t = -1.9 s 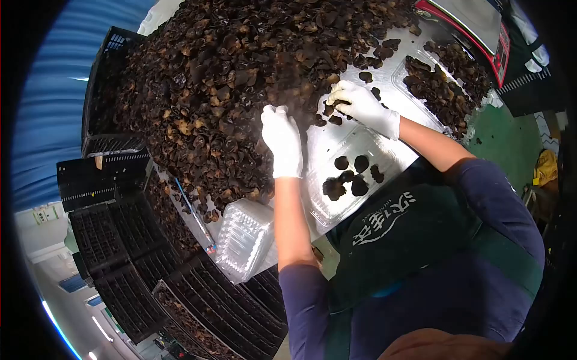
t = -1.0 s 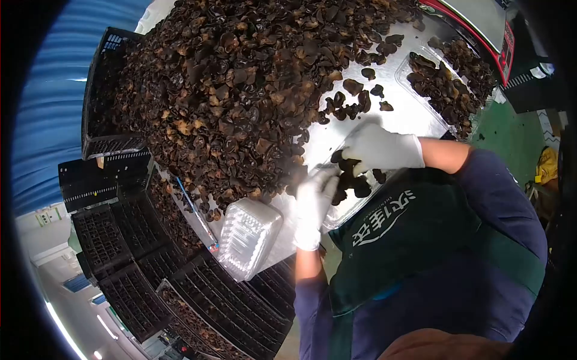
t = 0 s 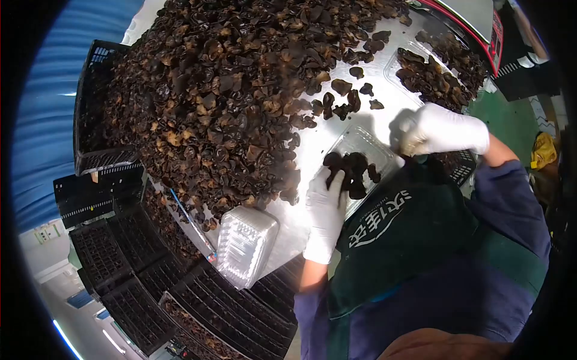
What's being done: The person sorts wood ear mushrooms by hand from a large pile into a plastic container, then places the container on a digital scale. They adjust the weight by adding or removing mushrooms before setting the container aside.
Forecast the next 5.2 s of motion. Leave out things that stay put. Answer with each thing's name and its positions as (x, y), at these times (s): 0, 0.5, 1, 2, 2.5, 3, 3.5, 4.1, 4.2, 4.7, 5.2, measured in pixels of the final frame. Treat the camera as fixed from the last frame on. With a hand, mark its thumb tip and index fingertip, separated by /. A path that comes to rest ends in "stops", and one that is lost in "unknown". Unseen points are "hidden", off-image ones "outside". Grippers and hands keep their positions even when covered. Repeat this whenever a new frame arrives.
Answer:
clear plastic container: (353, 173) (353, 173) (353, 173) (353, 173) (345, 186) (342, 168) (341, 180) (341, 181) (341, 181) (341, 181) (339, 190)
left hand: (342, 190)/(340, 170) (313, 130)/(296, 113) (318, 113)/(309, 88) (311, 199)/(308, 198) (303, 213)/(300, 208) (314, 186)/(311, 187) (314, 209)/(311, 211) (311, 246)/(310, 245) (331, 241)/(327, 238) (333, 240)/(325, 233) (309, 221)/(300, 217)
right hand: (414, 157)/(405, 153) (365, 111)/(350, 86) (348, 105)/(336, 81) (327, 193)/(319, 191) (329, 175)/(315, 156) (343, 190)/(331, 186) (340, 191)/(322, 179) (445, 168)/(440, 160) (424, 174)/(421, 169) (363, 213)/(349, 211) (353, 201)/(337, 198)

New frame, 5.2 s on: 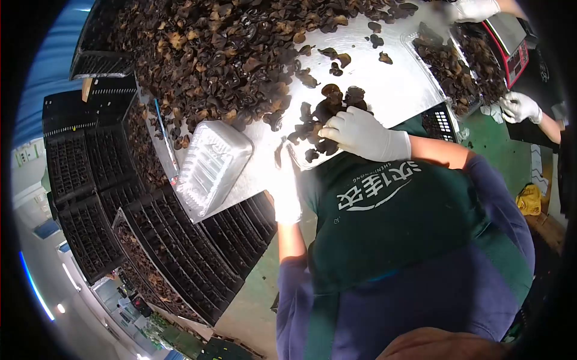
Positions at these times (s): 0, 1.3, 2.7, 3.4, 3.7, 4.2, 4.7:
clear plastic container: (328, 122) (337, 106) (337, 106) (337, 106) (337, 106) (339, 115) (334, 116)
left hand: (288, 149)/(280, 142) (280, 107)/(272, 109) (289, 110)/(284, 109) (311, 128)/(291, 110) (290, 129)/(277, 113) (289, 139)/(289, 136) (280, 140)/(279, 136)
right hand: (339, 142)/(324, 132) (320, 50)/(315, 45) (330, 91)/(312, 76) outside (438, 106)/(433, 99) (384, 98)/(384, 84) (342, 56)/(331, 44)

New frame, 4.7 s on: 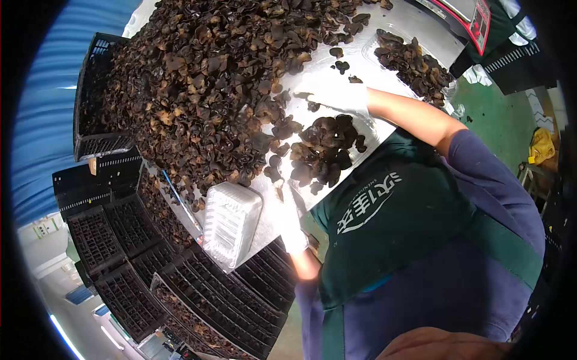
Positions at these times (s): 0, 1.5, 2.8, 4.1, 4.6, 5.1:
clear plastic container: (325, 150) outside outside stops
left hand: (283, 186)/(281, 183) outside (241, 235)/(237, 232) stops
right hand: (314, 96)/(300, 87) (473, 1)/outside (411, 47)/(402, 40) (267, 123)/(262, 120) (286, 162)/(286, 161) (305, 131)/(293, 129)

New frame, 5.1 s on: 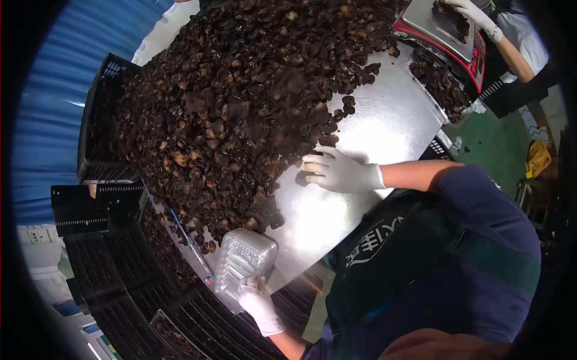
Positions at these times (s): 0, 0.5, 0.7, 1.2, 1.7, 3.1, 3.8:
clear plastic container: hidden hidden hidden (243, 262) (245, 264) (349, 195) (349, 195)
left hand: (259, 278)/(254, 277) (255, 278)/(255, 278) (255, 280)/(254, 278) (256, 280)/(252, 284) (267, 280)/(255, 282) (298, 168)/(296, 170) (306, 162)/(300, 156)
right hand: (322, 181)/(311, 179) (299, 105)/(294, 98) (289, 88)/(288, 80) (410, 152)/(414, 147) (457, 164)/(457, 158) (333, 145)/(326, 137) (319, 133)/(307, 123)

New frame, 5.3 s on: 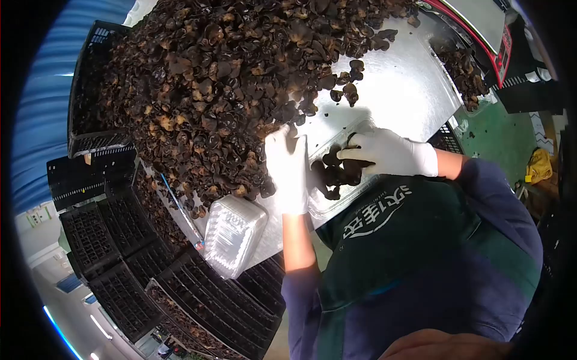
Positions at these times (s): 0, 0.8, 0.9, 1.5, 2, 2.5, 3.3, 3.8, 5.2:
left hand: (300, 140)/(289, 130) (307, 134)/(292, 120) (300, 120)/(281, 107) (333, 183)/(332, 174) (309, 93)/(297, 75) (322, 176)/(320, 168) (297, 114)/(300, 108) (325, 197)/(315, 180) (296, 199)/(289, 189)
right hand: (365, 168)/(344, 158) (351, 159)/(347, 153) (359, 163)/(351, 157) (351, 102)/(348, 92) (353, 111)/(347, 94) (344, 82)/(328, 74) (351, 87)/(344, 67) (357, 162)/(344, 150) (365, 133)/(363, 127)

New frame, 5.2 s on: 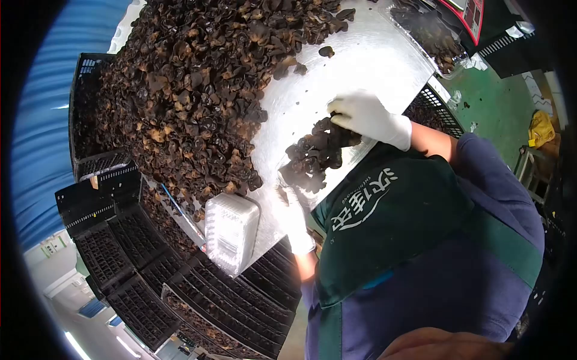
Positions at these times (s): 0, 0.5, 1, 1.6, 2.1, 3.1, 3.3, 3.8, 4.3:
clear plastic container: (321, 153) (321, 148) (358, 65) outside stops
clear plastic container: hidden hidden hidden hidden hidden (230, 226) (231, 227) (300, 154) (301, 145)
left hand: (284, 189)/(276, 180) (293, 185)/(284, 177) (320, 106)/(308, 88) (408, 13)/outside (222, 199)/(214, 195) (238, 248)/(239, 249) (234, 250)/(231, 253) (326, 170)/(326, 165) (326, 160)/(323, 160)
right hand: (333, 113)/(331, 107) (360, 114)/(358, 106) (423, 42)/(416, 33) outside (321, 130)/(320, 128) (328, 55)/(326, 51) (365, 24)/(362, 17) (336, 46)/(330, 37) outside

